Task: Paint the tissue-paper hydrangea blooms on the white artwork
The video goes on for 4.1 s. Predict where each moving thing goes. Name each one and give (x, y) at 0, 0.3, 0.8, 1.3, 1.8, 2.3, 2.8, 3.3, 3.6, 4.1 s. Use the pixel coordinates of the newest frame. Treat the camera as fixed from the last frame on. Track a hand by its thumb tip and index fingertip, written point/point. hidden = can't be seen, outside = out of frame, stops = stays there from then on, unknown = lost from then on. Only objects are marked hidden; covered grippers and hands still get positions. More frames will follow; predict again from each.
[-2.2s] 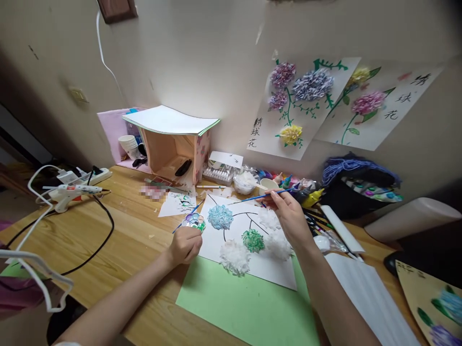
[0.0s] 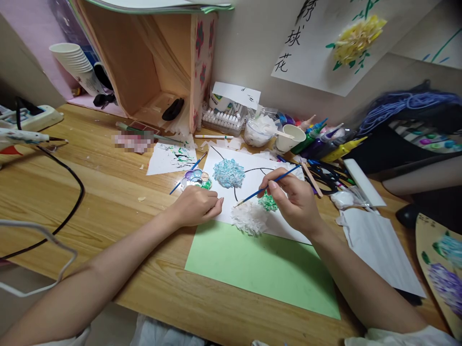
blue paintbrush: (267, 185) (269, 186) (268, 186) (269, 188) (270, 186) (288, 174) (221, 199) (215, 189) (212, 183) (209, 175)
white tissue sheet: (380, 248) (380, 248) (380, 248) (380, 248) (380, 248) (380, 248) (380, 248) (380, 248) (369, 237) outside
left hand: (222, 200)/(207, 212) (222, 200)/(207, 212) (222, 200)/(206, 212) (223, 200)/(207, 212) (223, 199)/(208, 212) (229, 221)/(218, 234) (231, 200)/(239, 233) (237, 211)/(232, 223) (237, 211)/(229, 218) (240, 213)/(228, 212)
right hand: (268, 181)/(261, 192) (271, 180)/(263, 191) (268, 182)/(263, 194) (271, 182)/(263, 193) (270, 182)/(264, 192) (282, 179)/(269, 179) (223, 217)/(218, 204) (282, 202)/(272, 176) (375, 249)/(393, 244) outside/(460, 206)

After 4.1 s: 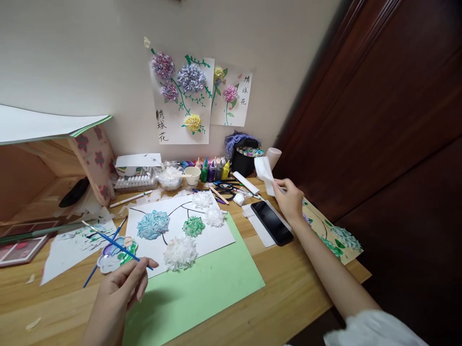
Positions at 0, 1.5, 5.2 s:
blue paintbrush: (118, 245) (136, 249) hidden
white tissue sheet: (264, 173) (233, 189) (233, 189)
left hand: (152, 262)/(153, 267) (163, 271)/(163, 279) unknown
right hand: (273, 184)/(270, 184) (272, 230)/(287, 230) (287, 220)/(284, 214)

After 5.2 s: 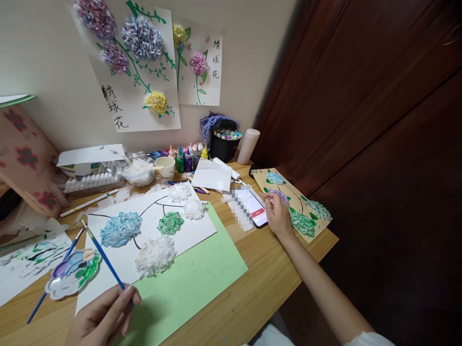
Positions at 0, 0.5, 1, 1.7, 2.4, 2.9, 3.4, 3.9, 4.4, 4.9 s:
blue paintbrush: hidden hidden hidden (95, 262) (101, 262) (108, 263) (105, 252) (95, 225) (95, 247) (95, 248)
flower-shaped paint palette: (73, 273) (73, 273) (73, 273) (73, 273) (73, 273) (73, 273) (73, 273) (68, 283) (75, 281) (73, 282)
right hand: (266, 202)/(263, 197) (251, 218)/(261, 202) (250, 215)/(259, 199) (99, 289)/(108, 282) (107, 277)/(118, 273) (106, 280)/(119, 271) (111, 263)/(108, 260) (102, 226)/(93, 230) (98, 243)/(96, 252) (98, 243)/(96, 253)

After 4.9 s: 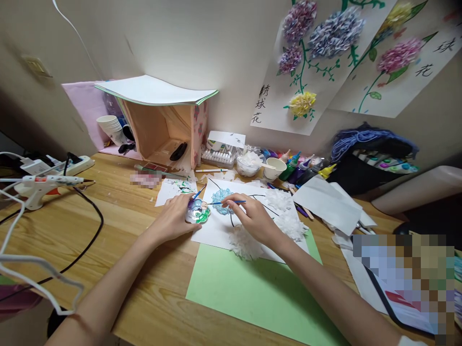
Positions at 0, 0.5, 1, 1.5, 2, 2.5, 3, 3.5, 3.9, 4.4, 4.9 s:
blue paintbrush: (224, 203) (228, 199) (241, 191) (244, 197) (249, 198) (271, 197) (247, 208) (247, 209) (248, 207) (255, 196) (250, 197)
flower-shaped paint palette: (196, 212) (197, 206) (198, 199) (202, 202) (202, 204) (204, 204) (206, 206) stops
left hand: (200, 224)/(198, 197) (202, 217)/(196, 190) (203, 207)/(196, 180) (206, 214)/(200, 183) (208, 214)/(200, 183) (209, 216)/(202, 186) (211, 218)/(205, 188) (212, 218)/(205, 189) (211, 217)/(205, 189) (212, 218)/(206, 189) (213, 221)/(209, 190)
right hand: (228, 201)/(222, 206) (230, 197)/(225, 202) (249, 187)/(242, 191) (246, 196)/(238, 201) (248, 196)/(240, 201) (269, 180)/(267, 200) (242, 198)/(246, 216) (242, 196)/(246, 215) (244, 192)/(247, 210) (255, 184)/(250, 201) (250, 192)/(243, 200)

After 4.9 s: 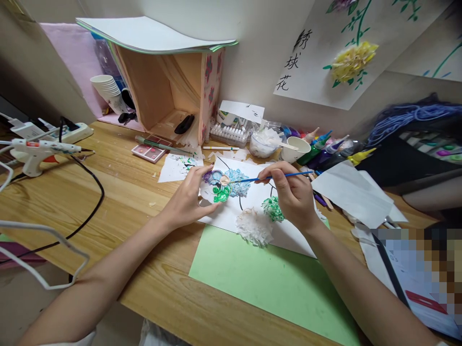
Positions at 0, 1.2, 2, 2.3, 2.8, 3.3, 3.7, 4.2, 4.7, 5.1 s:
blue paintbrush: (269, 178) (272, 177) (277, 174) (278, 173) (276, 174) (275, 176) (275, 177) (275, 185) (269, 188) (274, 186)
right hand: (271, 171)/(259, 181) (277, 169)/(261, 183) (282, 163)/(267, 175) (281, 162)/(268, 175) (277, 165)/(265, 177) (277, 167)/(264, 180) (278, 169)/(265, 181) (273, 174)/(267, 195) (262, 178)/(263, 197) (266, 176)/(267, 195)

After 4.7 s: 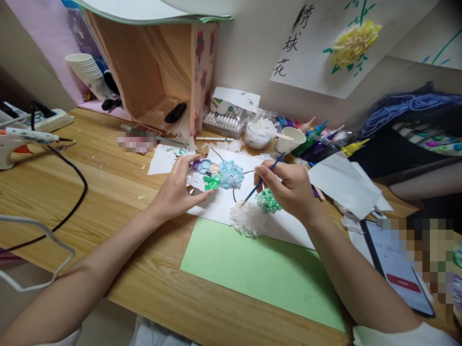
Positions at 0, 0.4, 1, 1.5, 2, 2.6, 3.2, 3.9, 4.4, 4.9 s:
blue paintbrush: (263, 179) (268, 177) (263, 179) (279, 169) (268, 170) (273, 164) (299, 160) (254, 189) (258, 187) (273, 166)
right hand: (255, 168)/(256, 188) (260, 166)/(260, 186) (256, 169)/(257, 188) (272, 160)/(261, 177) (266, 166)/(250, 174) (275, 158)/(259, 167) (297, 152)/(276, 170) (248, 180)/(249, 198) (255, 176)/(253, 195) (279, 158)/(262, 173)

